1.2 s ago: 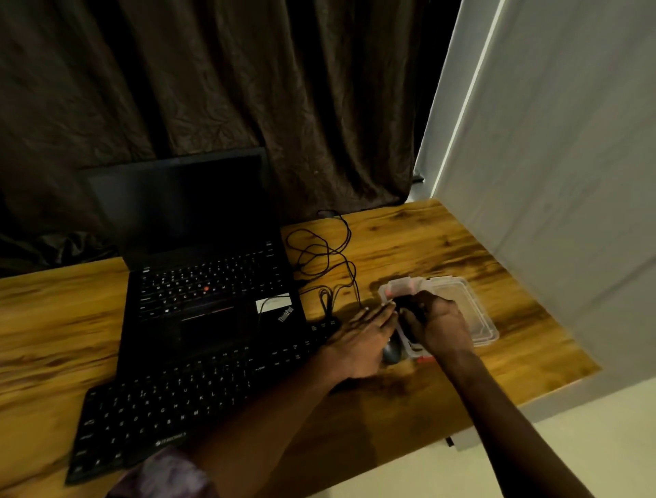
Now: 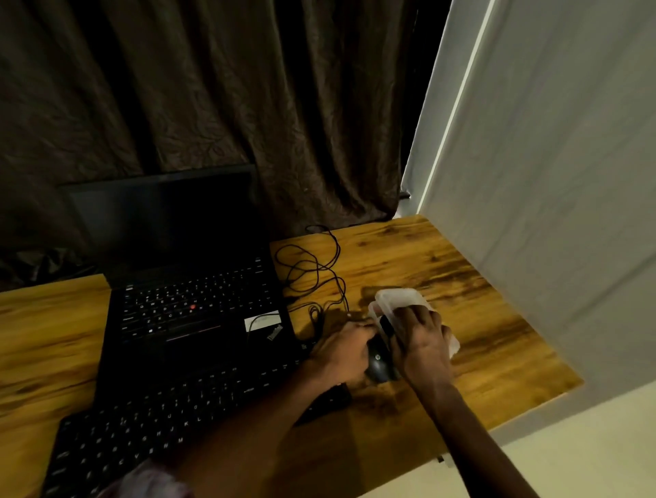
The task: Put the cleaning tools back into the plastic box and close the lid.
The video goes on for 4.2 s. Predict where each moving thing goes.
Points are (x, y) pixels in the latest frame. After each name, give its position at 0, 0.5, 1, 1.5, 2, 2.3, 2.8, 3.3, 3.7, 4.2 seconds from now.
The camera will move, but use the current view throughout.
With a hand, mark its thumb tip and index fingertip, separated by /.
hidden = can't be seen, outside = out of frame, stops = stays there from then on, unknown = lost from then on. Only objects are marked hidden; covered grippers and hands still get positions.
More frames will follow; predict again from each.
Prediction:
clear plastic lid: (417, 321) (412, 327) (414, 332) stops
left hand: (364, 344)/(384, 330) (365, 321)/(377, 294) (426, 346)/(414, 301) (426, 355)/(415, 305) (425, 352)/(414, 303) (425, 353)/(414, 304) (405, 315)/(408, 295) (393, 314)/(375, 301) (394, 319)/(386, 305) (395, 310)/(387, 288)
right hand: (392, 340)/(399, 315) (381, 351)/(384, 325) (452, 355)/(449, 338) (445, 354)/(448, 352) (440, 376)/(447, 346) (441, 378)/(437, 353) (434, 370)/(431, 349) (421, 372)/(427, 349) stops

